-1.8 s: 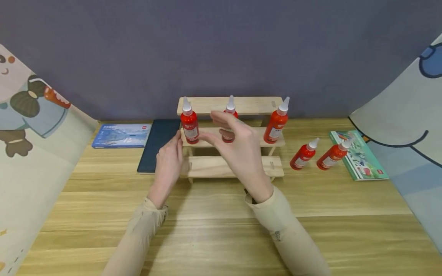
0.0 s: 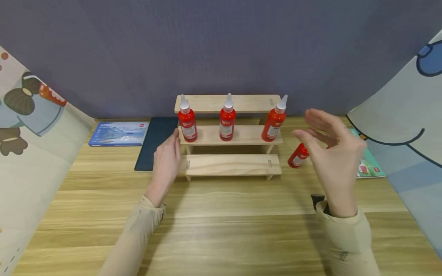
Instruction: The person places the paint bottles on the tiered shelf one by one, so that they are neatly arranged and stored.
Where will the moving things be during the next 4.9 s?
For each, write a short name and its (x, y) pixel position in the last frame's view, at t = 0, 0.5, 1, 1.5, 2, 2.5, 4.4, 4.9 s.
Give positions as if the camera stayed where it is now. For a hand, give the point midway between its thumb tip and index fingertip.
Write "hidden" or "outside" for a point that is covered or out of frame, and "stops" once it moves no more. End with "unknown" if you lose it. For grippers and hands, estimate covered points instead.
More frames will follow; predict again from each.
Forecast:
right hand: (304, 121) (316, 124) (321, 134) (318, 140) (312, 144) (310, 146) stops

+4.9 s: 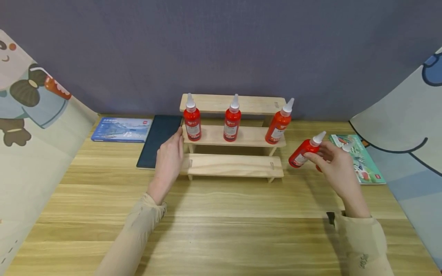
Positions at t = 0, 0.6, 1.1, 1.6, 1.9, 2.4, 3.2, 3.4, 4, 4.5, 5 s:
red paint bottle with white nozzle: (305, 152) (295, 153) (282, 156) (278, 157) stops
right hand: (311, 149) (301, 150) (287, 154) (282, 154) (282, 154) (281, 154) (291, 152) (298, 149) (323, 145) (345, 145) (362, 144)

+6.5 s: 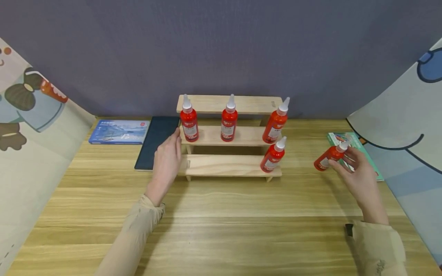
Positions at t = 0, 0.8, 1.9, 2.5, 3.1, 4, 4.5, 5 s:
red paint bottle with white nozzle: (331, 156) (331, 156) (332, 158) (333, 157) (319, 160) (281, 163) (267, 163) (243, 158)
right hand: (343, 153) (339, 153) (342, 155) (343, 155) (329, 158) (286, 160) (272, 161) (246, 157)

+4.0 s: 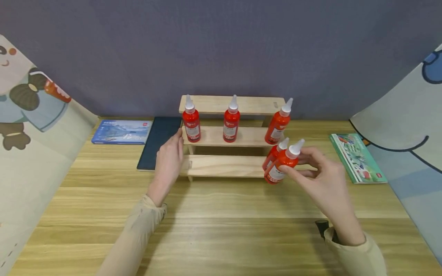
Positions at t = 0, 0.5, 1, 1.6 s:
red paint bottle with white nozzle: (284, 164) (271, 164) (246, 160) (234, 156)
right hand: (288, 161) (274, 162) (248, 158) (236, 153)

